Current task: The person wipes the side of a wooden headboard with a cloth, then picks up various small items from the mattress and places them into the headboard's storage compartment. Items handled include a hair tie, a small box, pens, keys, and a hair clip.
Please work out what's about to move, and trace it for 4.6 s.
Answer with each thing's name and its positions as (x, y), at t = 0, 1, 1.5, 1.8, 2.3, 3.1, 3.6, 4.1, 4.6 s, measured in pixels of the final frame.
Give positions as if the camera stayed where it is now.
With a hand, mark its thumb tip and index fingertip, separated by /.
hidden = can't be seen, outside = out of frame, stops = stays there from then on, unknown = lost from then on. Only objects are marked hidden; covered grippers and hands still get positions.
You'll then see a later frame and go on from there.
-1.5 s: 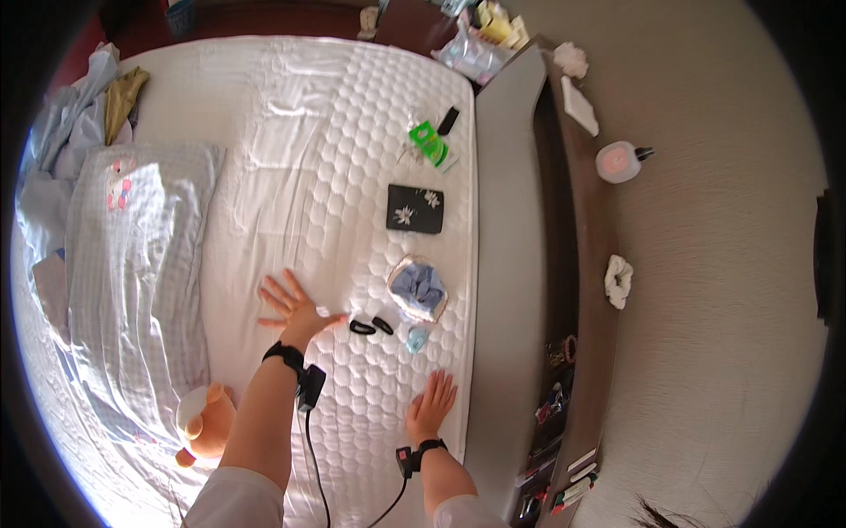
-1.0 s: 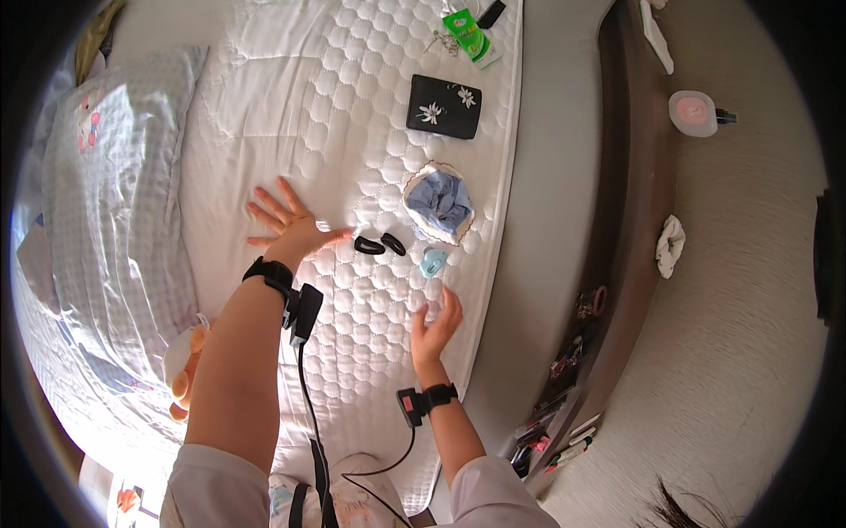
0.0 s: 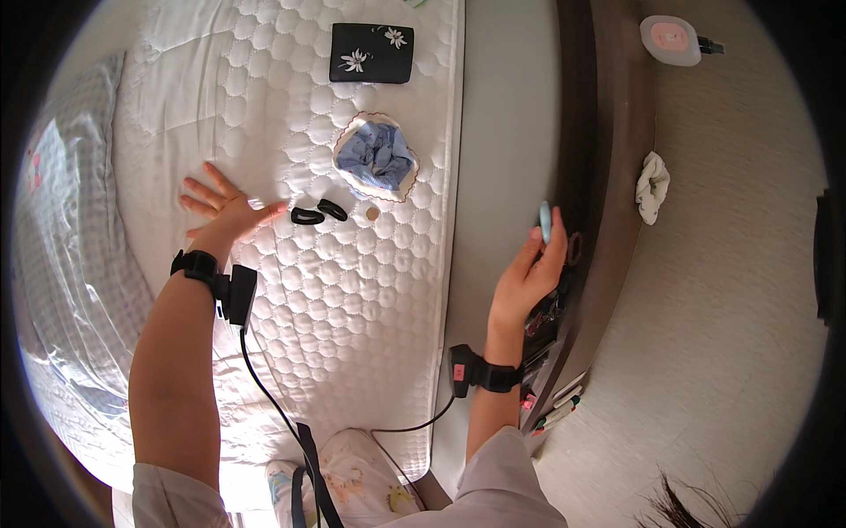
small light blue round case: (545, 220) (582, 208) stops
small coin: (371, 213) (371, 213) (371, 213) (375, 209) (476, 240) hidden hidden hidden hidden
right hand: (540, 232)/(553, 214) (574, 201)/(587, 199) (394, 226)/(404, 209) (372, 218)/(381, 206) (480, 247)/(482, 240) (576, 215)/(586, 207) (572, 210)/(582, 209) (319, 218)/(327, 193) (321, 225)/(320, 209)

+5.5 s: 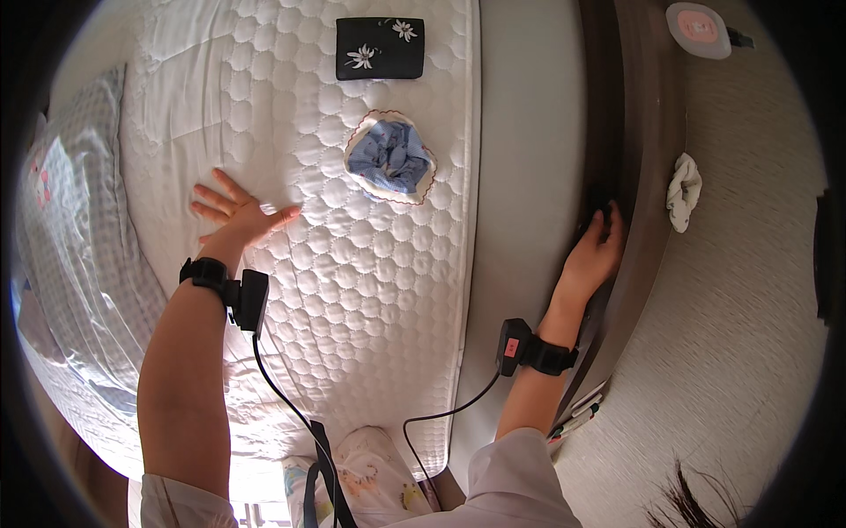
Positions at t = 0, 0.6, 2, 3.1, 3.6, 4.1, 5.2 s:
blue scrunchie with white trim: (390, 157) (390, 157) (390, 157) (406, 156) (604, 148) (615, 148) (620, 110)
left hand: (298, 208)/(213, 175) (296, 209)/(212, 175) (300, 219)/(213, 185) (307, 167)/(213, 179) (310, 168)/(216, 181) (308, 170)/(214, 181) (309, 185)/(214, 192)
right hand: (602, 214)/(614, 202) (504, 240)/(523, 211) (355, 250)/(438, 198) (417, 197)/(430, 180) (594, 190)/(604, 185) (612, 198)/(621, 178) (366, 165)/(449, 108)

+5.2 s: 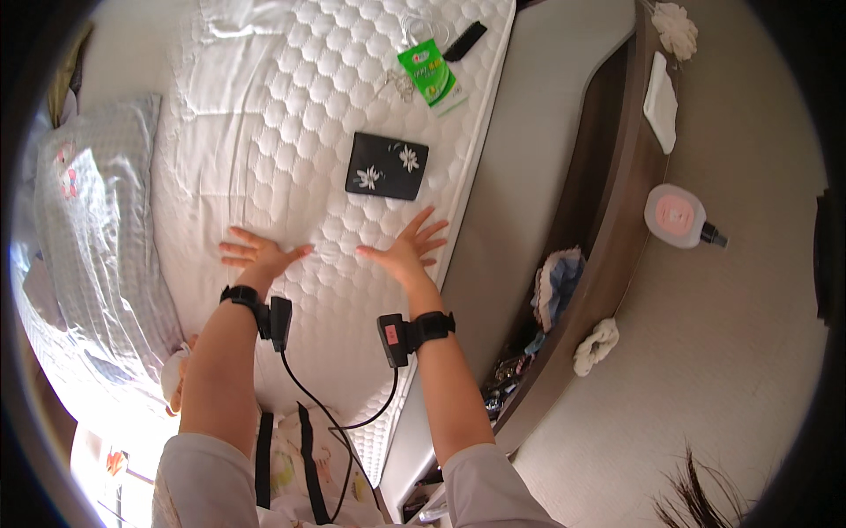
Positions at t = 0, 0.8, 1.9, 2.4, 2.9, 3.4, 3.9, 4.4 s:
black wallet with white flowers: (386, 166) (386, 166) (387, 159) (499, 152) (597, 173) (603, 168) (610, 137) (610, 137)
left hand: (310, 246)/(229, 230) (314, 163)/(244, 129) (338, 121)/(255, 106) (336, 121)/(257, 105) (333, 122)/(251, 100) (335, 116)/(257, 106) (336, 114)/(254, 106) (338, 119)/(250, 106)
right hand: (359, 249)/(439, 212) (343, 250)/(426, 225) (372, 183)/(366, 198) (471, 223)/(463, 214) (576, 229)/(568, 226) (544, 224)/(555, 232) (530, 223)/(556, 243) (438, 110)/(468, 93)

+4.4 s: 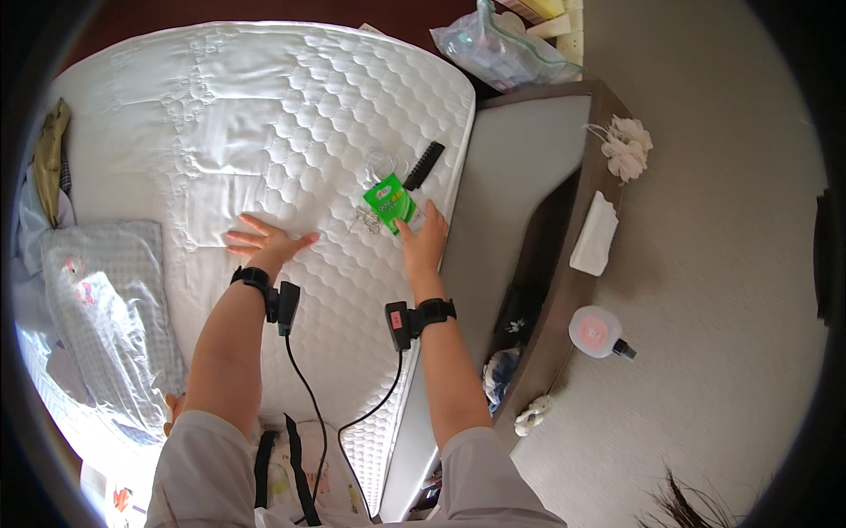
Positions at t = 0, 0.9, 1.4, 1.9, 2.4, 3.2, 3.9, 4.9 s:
green packet: (390, 203) (519, 253) (541, 254) (533, 260) (533, 258) (525, 251) (514, 270) (514, 270)
silver metal hair claw: (368, 219) (368, 219) (368, 219) (368, 219) (368, 219) (368, 219) (368, 219) (547, 246)
right hand: (403, 224)/(429, 204) (497, 278)/(497, 268) (522, 270)/(517, 249) (523, 297)/(525, 280) (530, 283)/(549, 268) (517, 249)/(546, 235) (436, 246)/(450, 218) (551, 249)/(549, 241)

